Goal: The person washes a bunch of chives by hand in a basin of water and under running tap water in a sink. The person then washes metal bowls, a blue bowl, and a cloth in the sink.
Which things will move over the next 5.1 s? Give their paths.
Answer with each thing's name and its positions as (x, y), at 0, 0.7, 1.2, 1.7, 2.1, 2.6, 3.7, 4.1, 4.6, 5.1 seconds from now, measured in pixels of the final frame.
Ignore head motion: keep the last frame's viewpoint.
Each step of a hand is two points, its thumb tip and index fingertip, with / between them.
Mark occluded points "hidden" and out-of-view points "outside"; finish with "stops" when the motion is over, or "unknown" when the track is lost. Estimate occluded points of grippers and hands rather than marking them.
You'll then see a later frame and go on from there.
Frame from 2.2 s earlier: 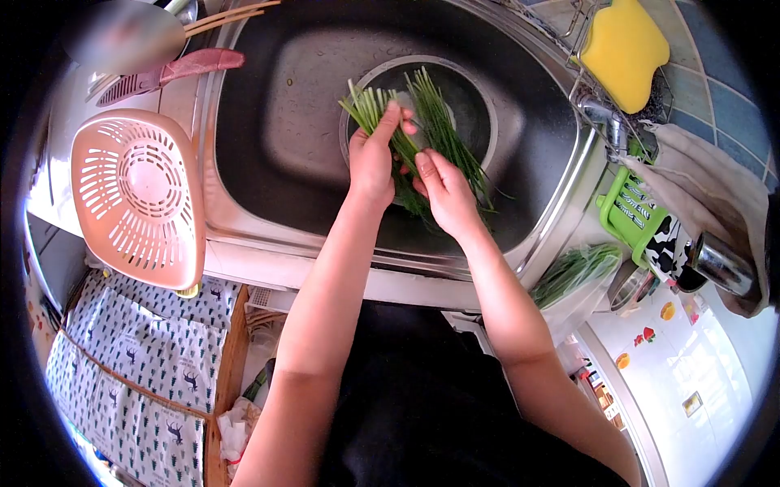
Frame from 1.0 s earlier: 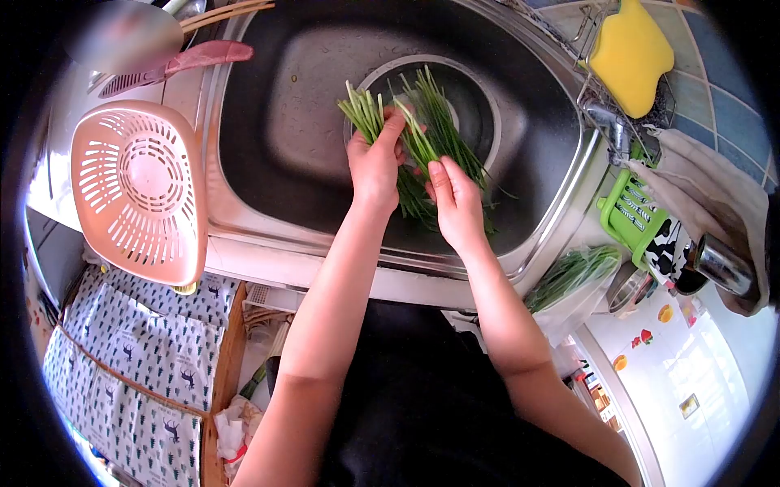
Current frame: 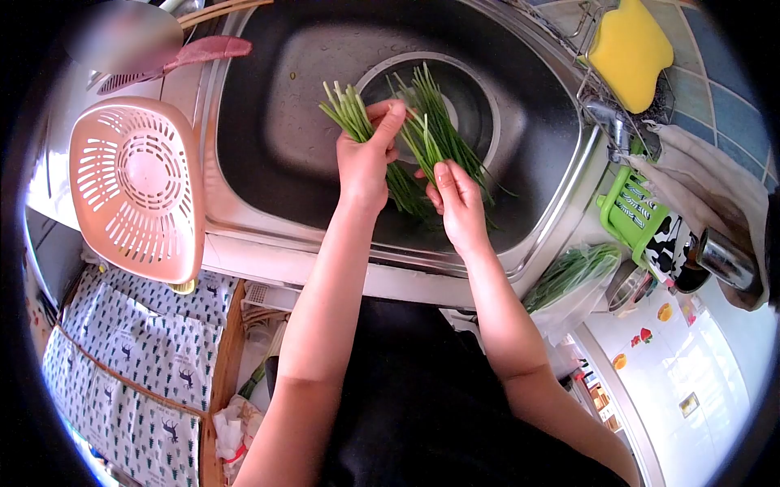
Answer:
bunch of green chives: (402, 149) (402, 153) (402, 165) (406, 163) (404, 149) (394, 148) (385, 164) (385, 165) (396, 150) (412, 128)
left hand: (399, 112)/(397, 106) (383, 130)/(378, 119) (386, 128)/(384, 124) (393, 129)/(396, 121) (404, 112)/(411, 105) (395, 109)/(410, 102) (373, 119)/(384, 117) (371, 124)/(374, 117) (380, 128)/(394, 100) (394, 120)/(386, 119)
right hand: (437, 167)/(424, 175) (403, 139)/(411, 129) (410, 139)/(418, 121) (405, 140)/(420, 120) (416, 152)/(414, 137) (418, 160)/(416, 145) (408, 41)/(403, 32) (440, 103)/(446, 102) (405, 122)/(397, 121) (404, 129)/(422, 120)

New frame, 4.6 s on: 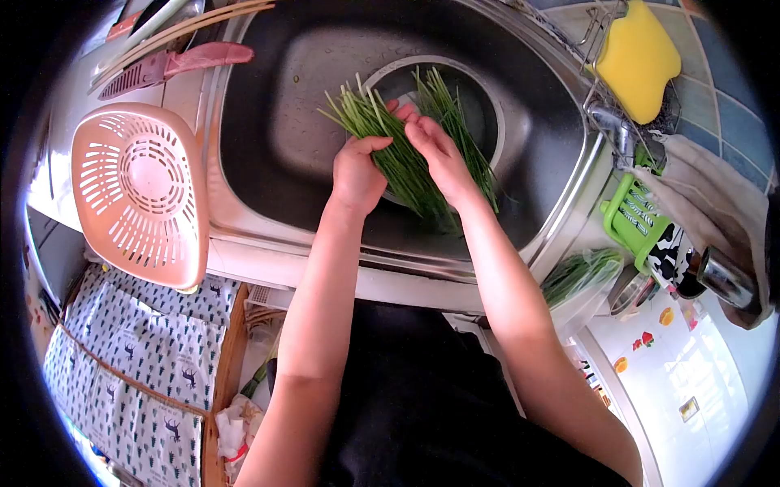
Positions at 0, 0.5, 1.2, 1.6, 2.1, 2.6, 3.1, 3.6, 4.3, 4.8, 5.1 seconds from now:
bunch of green chives: (400, 156) (416, 133) (421, 133) (437, 146) (462, 191) (452, 217) (425, 154) (413, 152) (424, 138) (450, 147) (448, 149)
left hand: (384, 134)/(397, 106) (398, 125)/(390, 123) (402, 144)/(402, 144) (415, 153)/(419, 154) (479, 195)/(474, 140) (453, 202)/(454, 178) (381, 133)/(371, 127) (398, 157)/(378, 143) (425, 108)/(418, 112) (443, 113)/(439, 105) (450, 128)/(438, 97)
right hand: (409, 128)/(401, 127) (408, 134)/(426, 124) (435, 162)/(438, 155) (435, 191)/(437, 176) (473, 232)/(474, 186) (447, 250)/(457, 181) (469, 165)/(480, 141) (444, 112)/(469, 100) (438, 108)/(436, 106) (489, 73)/(498, 68) (446, 121)/(447, 111)

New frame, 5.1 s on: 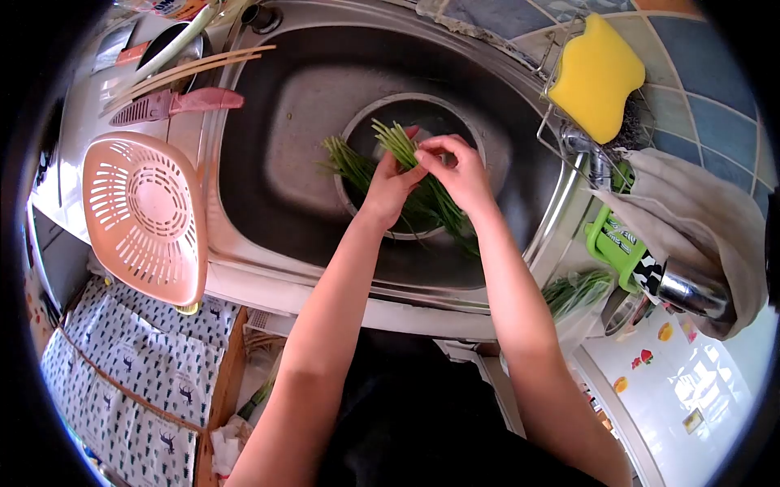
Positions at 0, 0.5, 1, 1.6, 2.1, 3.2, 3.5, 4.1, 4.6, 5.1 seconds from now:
bunch of green chives: (427, 183) (426, 186) (426, 199) (417, 206) (420, 207) (418, 194) (421, 188) (411, 190) (413, 184) (426, 180)
left hand: (427, 162)/(418, 133) (430, 161)/(425, 150) (417, 159)/(419, 160) (422, 158)/(427, 171) (418, 164)/(425, 167) (403, 156)/(407, 150) (406, 148)/(398, 141) (391, 159)/(383, 154) (398, 151)/(399, 152) (390, 155)/(406, 141)
right hand: (423, 156)/(424, 146) (425, 131)/(422, 132) (408, 129)/(414, 136) (423, 120)/(420, 137) (422, 132)/(417, 141) (427, 136)/(417, 147) (427, 139)/(445, 118) (406, 167)/(417, 144) (410, 160)/(411, 157) (437, 161)/(423, 161)

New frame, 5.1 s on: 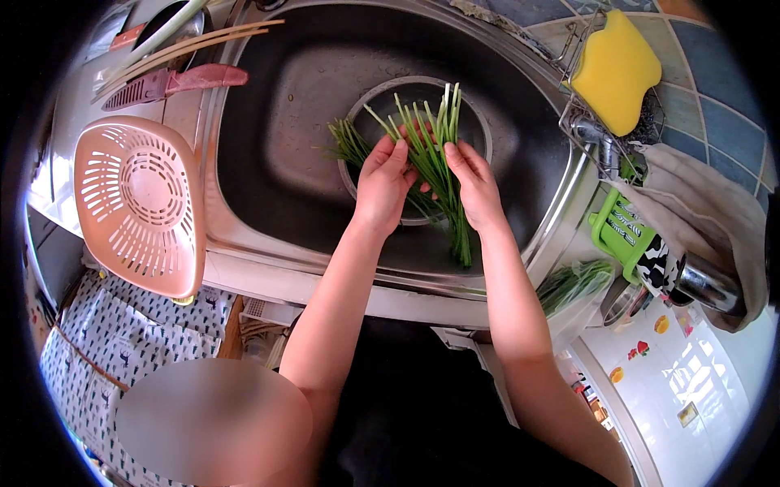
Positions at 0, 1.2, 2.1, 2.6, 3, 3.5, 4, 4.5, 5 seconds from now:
bunch of green chives: (436, 164) (409, 167) (401, 157) (403, 160) (402, 163) (450, 196) (498, 285) (516, 335) (521, 336)
left hand: (400, 138)/(416, 124) (395, 131)/(395, 114) (383, 180)/(380, 171) (386, 168)/(381, 159) (390, 164)/(392, 161) (425, 180)/(431, 169) (447, 303)/(477, 233) (455, 386)/(497, 275) (338, 354)/(315, 269)
right hand: (448, 145)/(432, 145) (410, 189)/(422, 155) (370, 168)/(386, 118) (392, 174)/(394, 143) (398, 182)/(399, 152) (466, 228)/(439, 205) (511, 331)/(486, 241) (523, 375)/(501, 277) (515, 388)/(502, 326)

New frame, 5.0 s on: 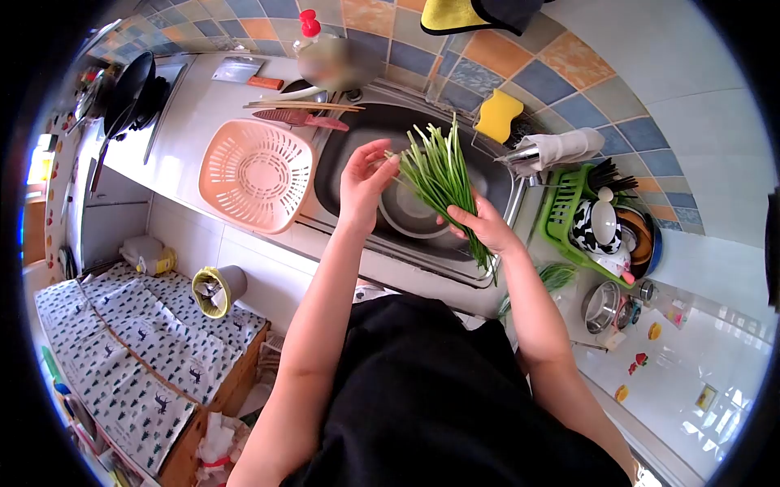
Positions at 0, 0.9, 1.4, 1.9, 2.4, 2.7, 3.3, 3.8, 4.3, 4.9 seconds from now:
bunch of green chives: (446, 185) (447, 187) (444, 191) (428, 204) (415, 204) (409, 188) (413, 174) (411, 195) (418, 191) (418, 198)
left hand: (392, 159)/(390, 147) (357, 153)/(359, 153) (400, 203)/(389, 190) (406, 211)/(398, 201) (415, 190)/(407, 193) (409, 173)/(408, 164) (421, 182)/(422, 175) (416, 192)/(414, 191) (409, 164)/(403, 170) (405, 173)/(402, 174)
right hand: (451, 209)/(443, 192) (453, 205)/(447, 191) (443, 200)/(444, 197) (427, 206)/(428, 193) (414, 219)/(421, 204) (409, 205)/(408, 196) (439, 206)/(445, 182) (419, 215)/(421, 201) (433, 183)/(431, 172) (421, 216)/(418, 197)

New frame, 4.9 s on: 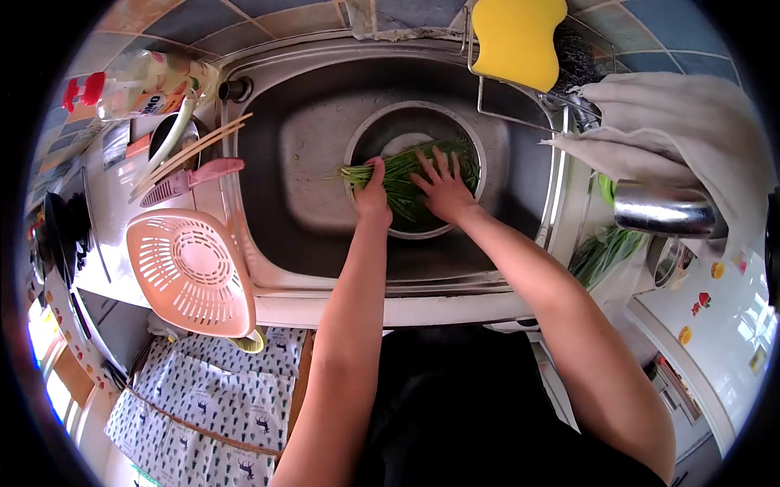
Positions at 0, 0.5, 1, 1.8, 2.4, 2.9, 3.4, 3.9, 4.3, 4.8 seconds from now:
bunch of green chives: (412, 180) (416, 179) (418, 182) (381, 191) (277, 259) (276, 260) (269, 269) (276, 263) (286, 263) (287, 260)
round stainless steel basin: (414, 169) (414, 169) (414, 169) (414, 168) (421, 170) (419, 160) (448, 163) (481, 170) (483, 168) (482, 160)
left hand: (377, 157)/(375, 155) (380, 158)/(381, 159) (392, 171)/(383, 167) (360, 173)/(359, 166) (270, 247)/(267, 237) (271, 250)/(267, 243) (263, 255)/(259, 248) (273, 253)/(263, 241) (283, 254)/(274, 244) (284, 247)/(278, 240)
right hand: (425, 201)/(411, 175) (410, 201)/(408, 161) (433, 194)/(426, 164) (463, 199)/(466, 198) (472, 199)/(470, 185) (484, 208)/(476, 209) (503, 229)/(499, 222) (528, 228)/(529, 219) (532, 225)/(540, 220) (550, 227)/(560, 214)

